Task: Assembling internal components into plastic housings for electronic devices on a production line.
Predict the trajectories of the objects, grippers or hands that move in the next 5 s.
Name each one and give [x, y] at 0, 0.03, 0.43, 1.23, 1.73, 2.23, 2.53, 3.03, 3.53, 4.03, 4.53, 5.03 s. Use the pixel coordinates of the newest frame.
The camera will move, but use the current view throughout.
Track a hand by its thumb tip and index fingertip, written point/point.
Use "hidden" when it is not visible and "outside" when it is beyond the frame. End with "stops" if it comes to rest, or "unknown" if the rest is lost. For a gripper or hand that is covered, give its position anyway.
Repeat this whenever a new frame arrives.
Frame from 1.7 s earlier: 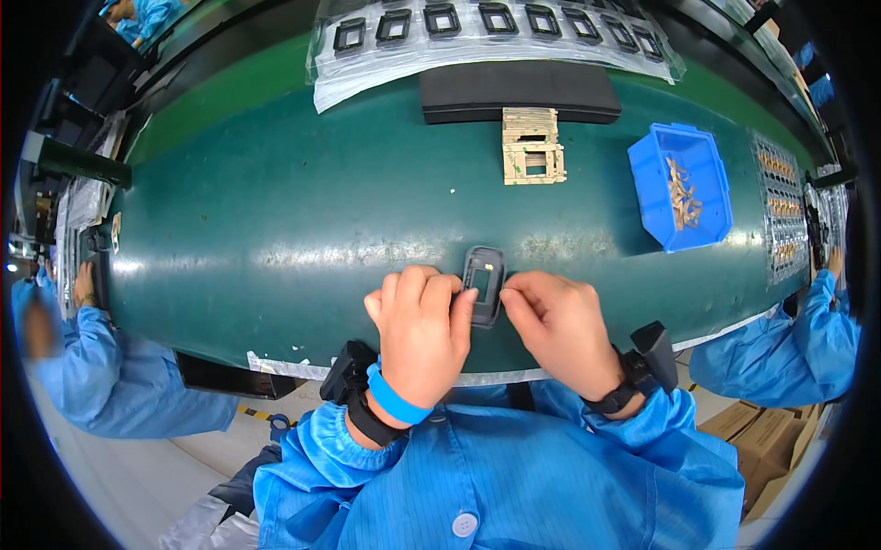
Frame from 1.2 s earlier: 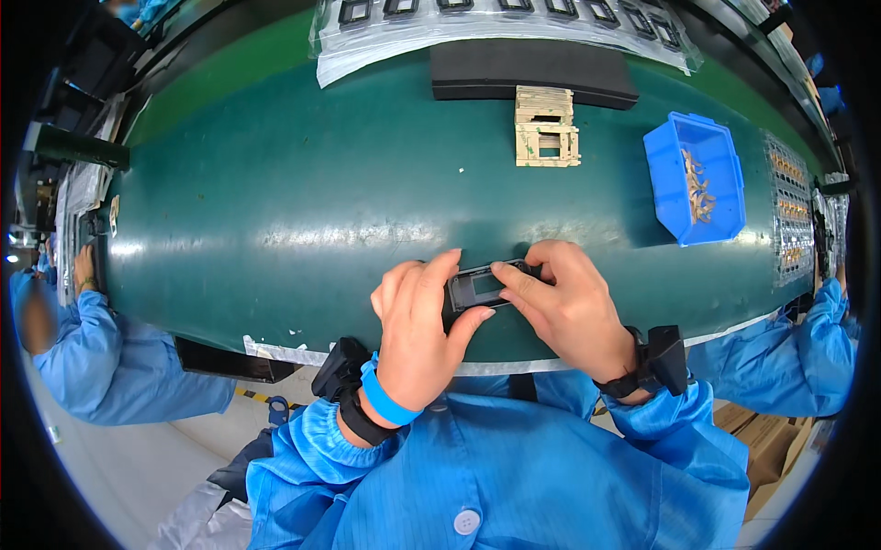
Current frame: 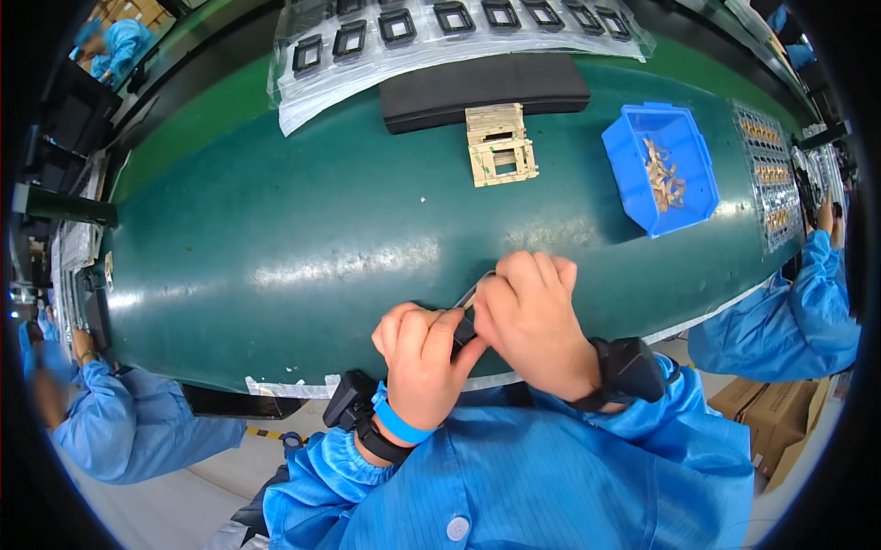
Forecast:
black plastic housing: [468, 313] [468, 312] [469, 310] [477, 313] [476, 315] [484, 312] [403, 81] hidden hidden hidden hidden hidden
left hand: [481, 346]/[460, 316] [481, 345]/[458, 313] [462, 349]/[425, 294] [459, 308]/[457, 304] [458, 307]/[460, 301] [453, 314]/[451, 287] [472, 329]/[458, 294] [485, 332]/[476, 306] [492, 336]/[484, 318] [480, 335]/[476, 314] [472, 321]/[458, 280] [482, 329]/[458, 277]
right hand: [487, 313]/[492, 305] [492, 313]/[498, 305] [686, 163]/[689, 146] [503, 297]/[497, 290] [492, 304]/[491, 298] [515, 289]/[513, 285] [447, 70]/[442, 56] [332, 20]/[336, 17] [327, 18]/[337, 15] [323, 26]/[344, 45] [488, 268]/[496, 262] [505, 195]/[509, 188]

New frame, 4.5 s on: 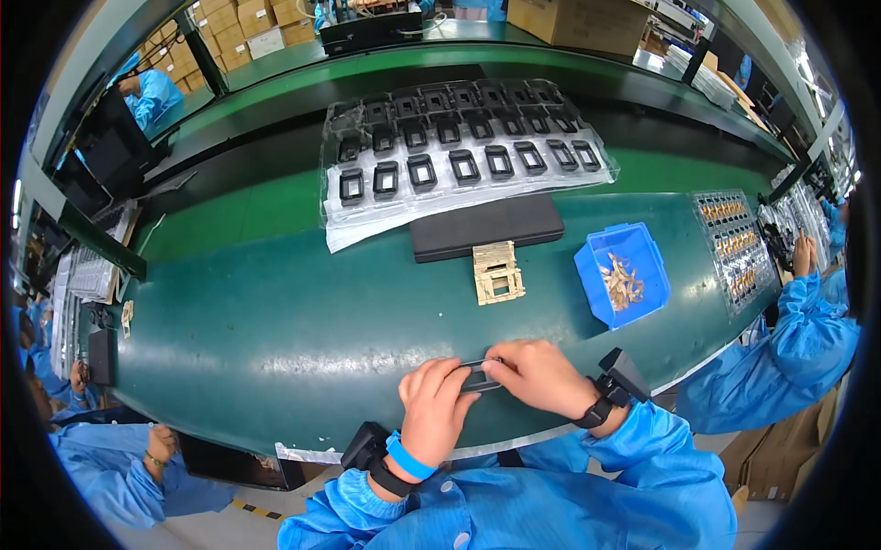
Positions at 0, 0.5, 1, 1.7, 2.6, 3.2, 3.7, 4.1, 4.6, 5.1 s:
adhesive frame with tan backing: [500, 285] [497, 288] [498, 297] [498, 329] [483, 343] [521, 348] [530, 326] [562, 323] [672, 295] [672, 297]
left hand: [478, 406]/[468, 373] [485, 412]/[467, 371] [476, 400]/[461, 367] [477, 360]/[476, 354] [459, 364]/[468, 373] [494, 368]/[501, 371] [519, 361]/[523, 358] [547, 351]/[549, 351] [609, 289]/[600, 284] [611, 276]/[592, 277]
right hand: [491, 363]/[497, 360] [503, 309]/[506, 303] [510, 312]/[506, 306] [490, 353]/[493, 346] [641, 272]/[642, 265] [538, 338]/[529, 344] [540, 371]/[540, 348] [564, 362]/[566, 347] [681, 314]/[683, 306] [679, 314]/[680, 306]

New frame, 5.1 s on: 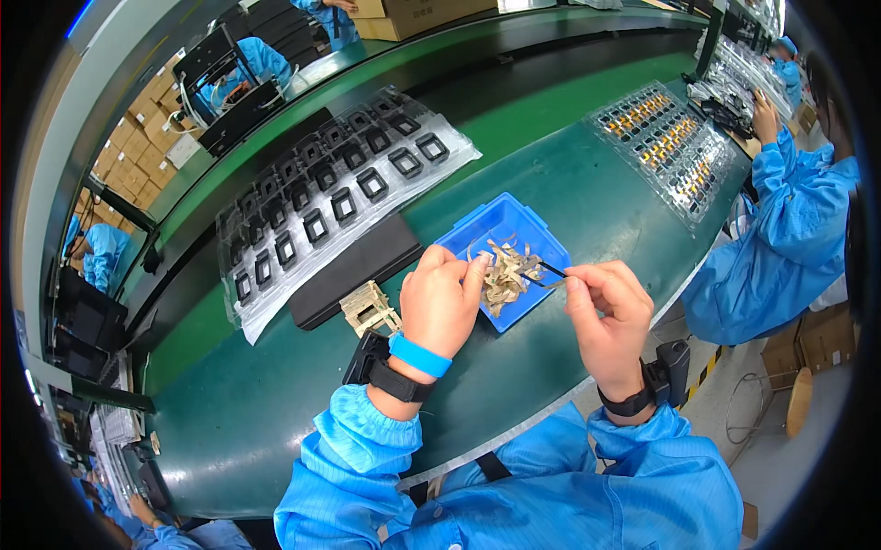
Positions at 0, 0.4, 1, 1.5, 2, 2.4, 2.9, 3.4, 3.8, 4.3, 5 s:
adhesive frame with tan backing: [544, 275] [466, 314] [408, 398] [403, 416] [405, 418] [405, 418] [403, 417] [403, 419] [402, 418] [402, 419] [396, 413]
left hand: [486, 270]/[469, 278] [450, 314]/[457, 331] [389, 420]/[378, 404] [403, 448]/[365, 421] [404, 448]/[390, 435] [405, 448]/[391, 437] [403, 447]/[391, 435] [403, 448]/[390, 426] [403, 448]/[390, 425] [402, 448]/[390, 435] [419, 448]/[377, 428]
right hand: [572, 286]/[571, 275] [485, 360]/[478, 344] [428, 395]/[431, 392] [415, 410]/[420, 409] [418, 410]/[423, 409] [418, 410]/[423, 409] [417, 411]/[420, 408] [414, 413]/[420, 408] [414, 413]/[420, 409] [415, 413]/[421, 408] [422, 394]/[421, 381]

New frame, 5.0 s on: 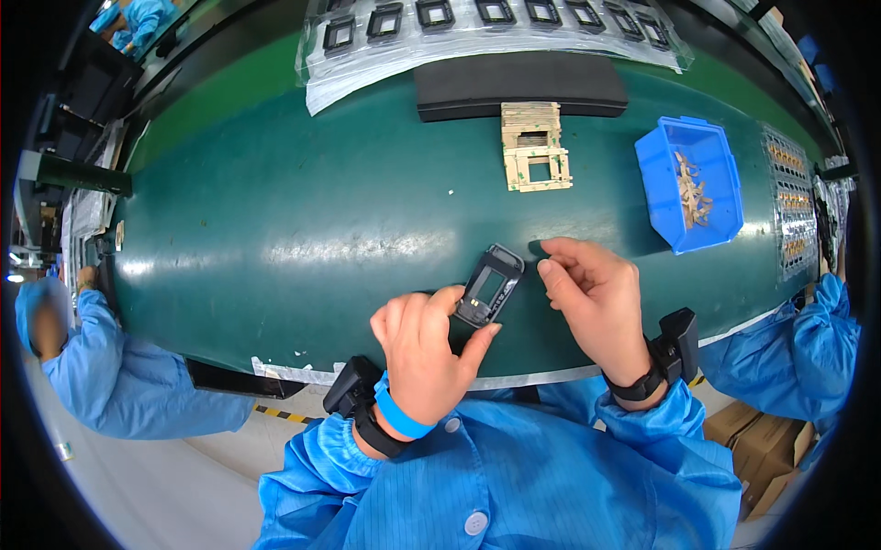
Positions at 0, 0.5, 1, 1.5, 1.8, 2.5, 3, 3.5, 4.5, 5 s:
black plastic housing: [490, 285] [500, 296] [501, 297] [505, 294] [485, 300] [480, 300] [476, 312] [480, 307] [502, 305] [521, 297]
adhesive frame with tan backing: [491, 282] [500, 292] [501, 294] [506, 292] [488, 300] hidden hidden hidden hidden hidden
left hand: [492, 337]/[464, 294] [480, 276]/[487, 254] [484, 275]/[488, 258] [496, 289]/[488, 277] [479, 339]/[492, 321] [477, 340]/[492, 325] [475, 348]/[490, 324] [475, 348]/[488, 329] [476, 298]/[477, 273] [510, 289]/[504, 283]
right hand: [544, 273]/[544, 255] [528, 277]/[524, 261] [523, 272]/[525, 266] [530, 275]/[543, 279] [537, 301]/[539, 292] [520, 307]/[500, 293] [483, 303]/[479, 293] [508, 300]/[503, 290] [561, 287]/[560, 272] [538, 284]/[544, 287]

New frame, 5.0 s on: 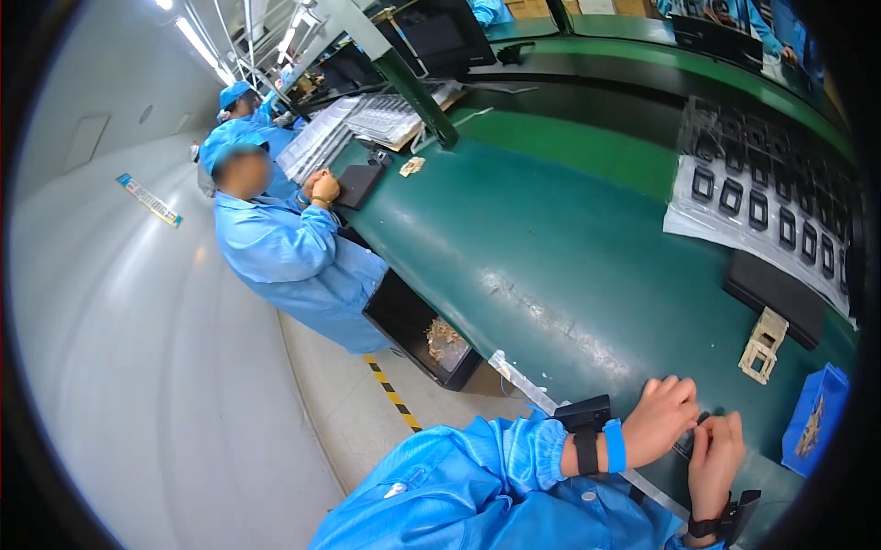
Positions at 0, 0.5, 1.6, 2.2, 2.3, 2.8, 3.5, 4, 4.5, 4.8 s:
black plastic housing: [691, 437] [701, 419] [689, 428] [696, 426] [693, 431] [697, 436] [692, 434] [678, 425] [695, 427] [698, 427]
left hand: [690, 428]/[690, 422] [687, 428]/[686, 415] [674, 448]/[689, 416] [662, 464]/[675, 430] [658, 465]/[673, 432] [659, 470]/[676, 436] [658, 466]/[682, 424] [639, 439]/[674, 389] [672, 433]/[689, 408] [678, 419]/[684, 414]
right hand: [706, 435]/[708, 438] [706, 440]/[731, 404] [695, 438]/[702, 420] [692, 429]/[707, 423] [689, 431]/[704, 427] [696, 432]/[704, 433] [690, 461]/[700, 455] unknown

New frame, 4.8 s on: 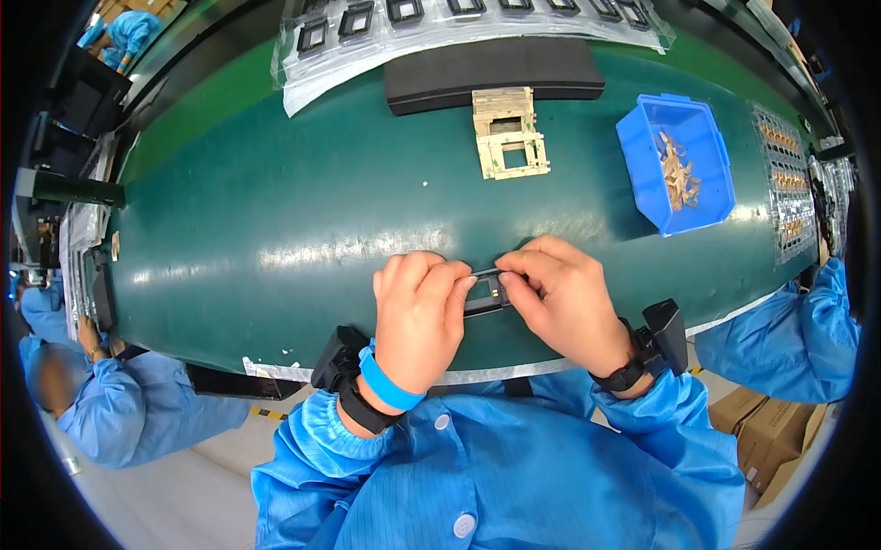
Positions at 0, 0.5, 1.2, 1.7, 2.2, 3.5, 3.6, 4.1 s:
black plastic housing: [483, 291] [473, 295] [504, 178] outside outside stops
left hand: [466, 286]/[465, 277] [457, 288]/[457, 277] [455, 308]/[442, 269] [474, 314]/[466, 281] [479, 322]/[472, 293] [467, 305]/[441, 251] [470, 309]/[447, 252] [473, 320]/[452, 250]
right hand: [511, 282]/[505, 270] [498, 286]/[496, 272] [558, 183]/[566, 179] outside outside [502, 265]/[505, 258] [502, 266]/[506, 258] [523, 189]/[524, 180]

